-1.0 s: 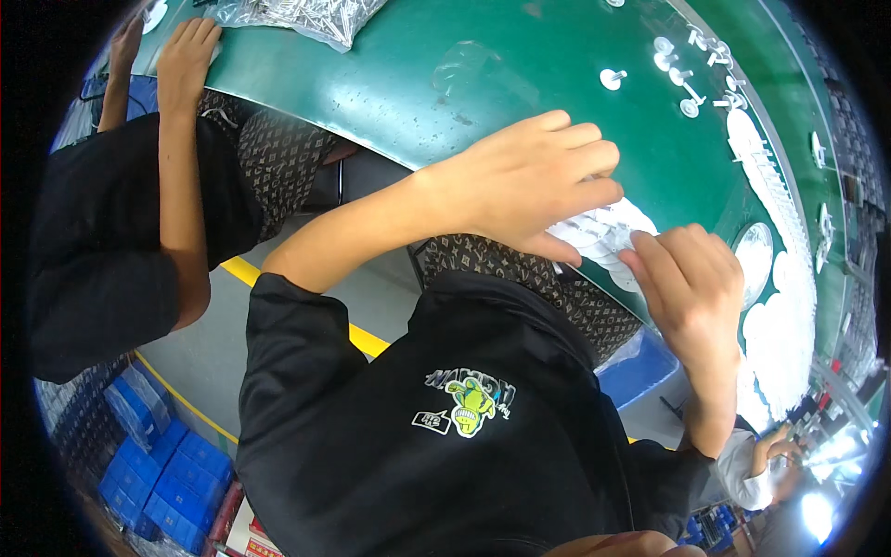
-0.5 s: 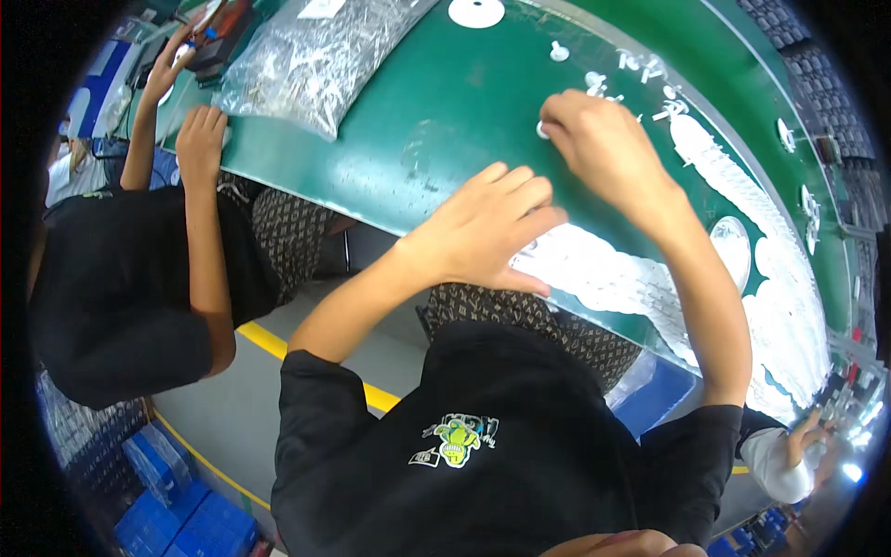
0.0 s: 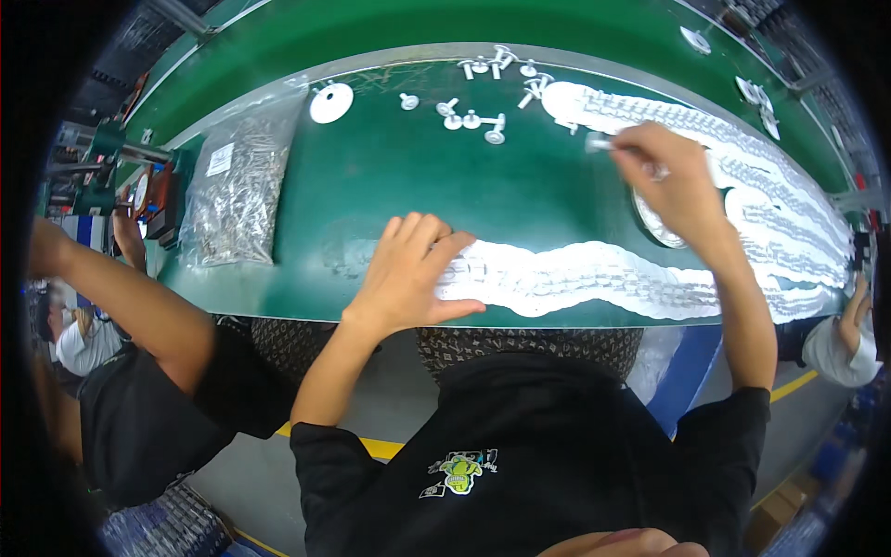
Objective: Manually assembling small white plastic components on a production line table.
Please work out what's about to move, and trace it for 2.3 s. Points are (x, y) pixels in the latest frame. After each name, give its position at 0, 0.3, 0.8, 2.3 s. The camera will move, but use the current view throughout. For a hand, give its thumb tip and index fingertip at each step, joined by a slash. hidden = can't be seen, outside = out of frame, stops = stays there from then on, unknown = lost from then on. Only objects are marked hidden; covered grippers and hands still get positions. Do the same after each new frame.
small white plastic pin with round head: (597, 142) (705, 183) (695, 180) (689, 219)
row of overlapping white plastic discs: (585, 274) (603, 277) (612, 275) (581, 271)
left hand: (477, 305)/(469, 241) (486, 280)/(491, 215) (501, 277)/(521, 202) (491, 267)/(508, 202)
right hand: (619, 159)/(618, 147) (711, 198)/(712, 191) (701, 198)/(702, 190) (700, 231)/(703, 225)

